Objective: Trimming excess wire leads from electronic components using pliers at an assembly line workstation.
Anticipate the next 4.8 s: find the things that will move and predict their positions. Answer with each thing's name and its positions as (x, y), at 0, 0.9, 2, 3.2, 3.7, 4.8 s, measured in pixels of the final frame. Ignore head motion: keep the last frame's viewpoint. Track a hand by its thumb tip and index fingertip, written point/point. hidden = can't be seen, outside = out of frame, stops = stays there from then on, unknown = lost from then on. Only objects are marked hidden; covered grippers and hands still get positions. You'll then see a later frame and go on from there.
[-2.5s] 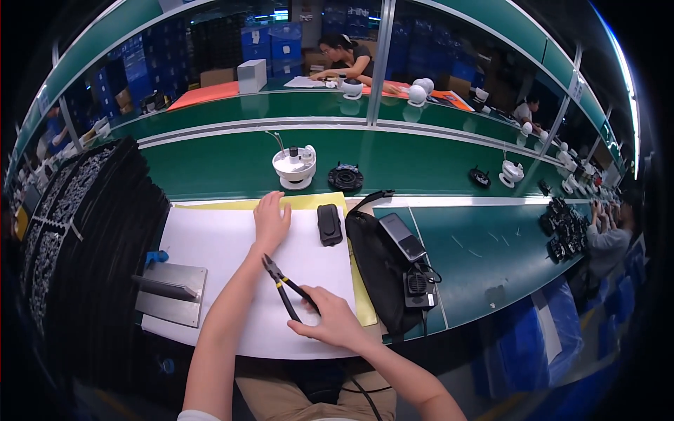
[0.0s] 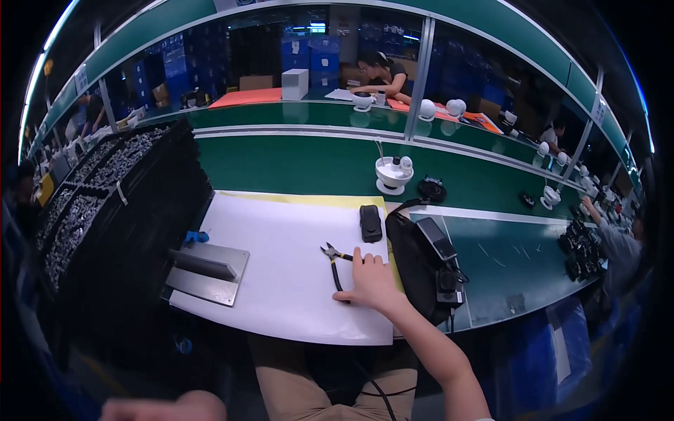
black and yellow cutting pliers: (340, 263) (325, 236) (332, 252) (327, 248) (329, 245) (337, 244)
right hand: (338, 298)/(362, 257) (319, 260)/(341, 238) (313, 282)/(303, 289) (329, 276)/(300, 282) (329, 271)/(309, 283) (344, 273)/(321, 287)

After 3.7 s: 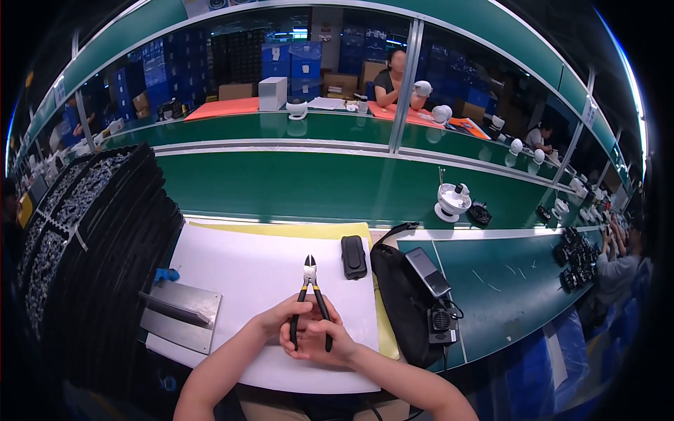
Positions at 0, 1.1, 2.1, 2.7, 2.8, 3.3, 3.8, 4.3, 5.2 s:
left hand: (310, 304)/(332, 319) (306, 303)/(337, 299) (293, 298)/(336, 295) (302, 312)/(330, 298) (301, 314)/(331, 301) (299, 299)/(336, 293) (304, 306)/(336, 294) (303, 290)/(338, 290) (302, 289)/(320, 271)
right hand: (311, 325)/(290, 336) (328, 328)/(302, 342) (329, 320)/(276, 325) (321, 325)/(308, 340) (322, 328)/(309, 344) (324, 316)/(291, 328) (324, 319)/(311, 339) (330, 312)/(286, 320) (324, 314)/(289, 317)

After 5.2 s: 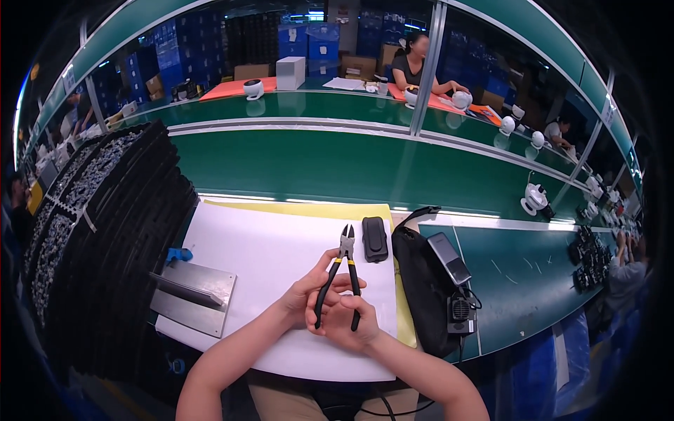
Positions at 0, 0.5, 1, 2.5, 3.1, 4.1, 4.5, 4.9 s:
black and yellow cutting pliers: (343, 269) (340, 273) (329, 282) (351, 273) (341, 265) (325, 219) (308, 202) (311, 204)
left hand: (326, 273)/(343, 254) (322, 279)/(349, 264) (327, 298)/(358, 282) (346, 262)/(358, 281) (308, 263)/(347, 268) (297, 213)/(309, 235) (297, 218)/(300, 228) (308, 228)/(299, 240)
right hand: (348, 300)/(310, 302) (339, 306)/(308, 310) (320, 309)/(337, 284) (358, 272)/(336, 278) (346, 272)/(323, 273) (310, 231)/(323, 221) (338, 223)/(357, 204) (322, 240)/(329, 241)

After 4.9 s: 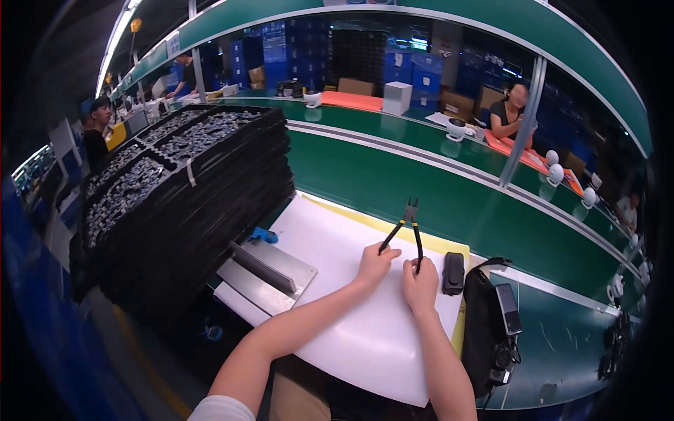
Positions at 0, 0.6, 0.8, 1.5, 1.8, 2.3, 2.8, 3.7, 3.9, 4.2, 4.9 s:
black and yellow cutting pliers: (406, 229) (400, 223) (413, 227) (379, 206) (397, 229) (389, 226) (379, 207) (387, 222) (388, 222) (398, 226) (412, 232)
left hand: (398, 250)/(387, 259) (394, 250)/(382, 255) (402, 254)/(388, 259) (383, 234)/(373, 242) (390, 253)/(382, 260) (377, 248)/(366, 254) (368, 233)/(355, 238) (370, 246)/(357, 245) (371, 245)/(357, 243) (375, 228)/(364, 245) (388, 239)/(377, 259)
right hand: (407, 264)/(412, 267) (419, 259)/(437, 240) (408, 266)/(438, 243) (386, 273)/(405, 241) (402, 267)/(431, 254) (384, 261)/(387, 252) (391, 262)/(411, 248) (406, 261)/(404, 262) (405, 263)/(404, 266) (411, 253)/(401, 262) (423, 254)/(406, 277)

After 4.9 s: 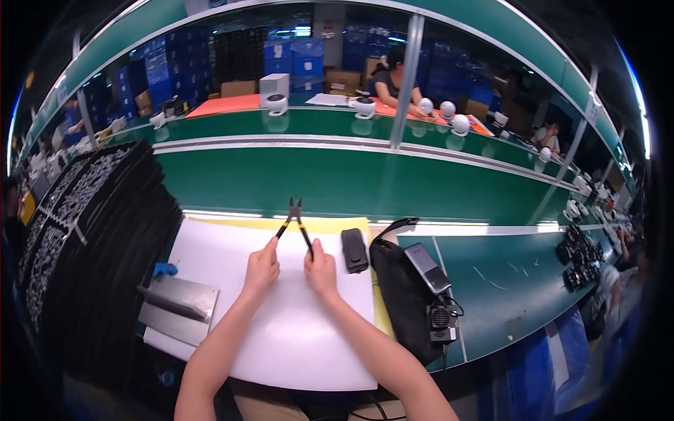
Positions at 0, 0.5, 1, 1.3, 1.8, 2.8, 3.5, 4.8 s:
black and yellow cutting pliers: (294, 225) (292, 239) (289, 237) (305, 239) (305, 235) (307, 239) (317, 239) (307, 226)
left hand: (272, 241)/(268, 263) (276, 253)/(296, 268) (264, 245)/(284, 259) (277, 255)/(295, 267) (285, 258)/(283, 281) (295, 267)/(295, 272) (305, 281)/(298, 270) (302, 266)/(301, 259)
right hand: (313, 243)/(305, 271) (292, 262)/(292, 265) (278, 264)/(277, 249) (286, 258)/(284, 261) (295, 254)/(278, 259) (290, 249)/(297, 247) (298, 246)/(299, 242) (301, 243)/(299, 233)

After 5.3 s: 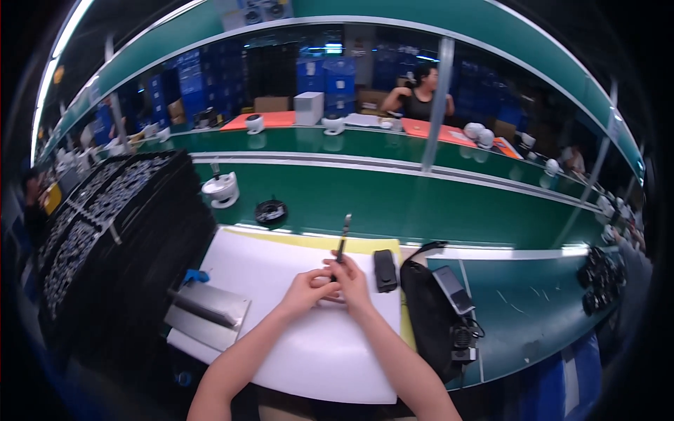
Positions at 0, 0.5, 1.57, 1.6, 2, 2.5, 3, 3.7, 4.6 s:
black and yellow cutting pliers: (342, 245) (341, 247) (343, 246) (342, 249) (350, 251) (351, 254) (366, 242) (359, 266) (329, 270)
white round camera housing with wires: (221, 189) (221, 189) (221, 189) (221, 189) (221, 189) (266, 193) (286, 211) (321, 308) (321, 308)
left hand: (337, 286)/(336, 276) (333, 290)/(334, 279) (331, 285)/(332, 282) (330, 285)/(331, 282) (291, 251)/(299, 247) (267, 195)/(257, 210) (287, 222)/(283, 213) (283, 302)/(276, 292) (287, 291)/(284, 292)
right hand: (333, 264)/(334, 254) (329, 266)/(332, 253) (329, 264)/(338, 256) (329, 263)/(337, 257) (342, 257)/(340, 261) (342, 265)/(344, 263) (365, 251)/(353, 247) (394, 285)/(380, 250) (365, 274)/(348, 251)

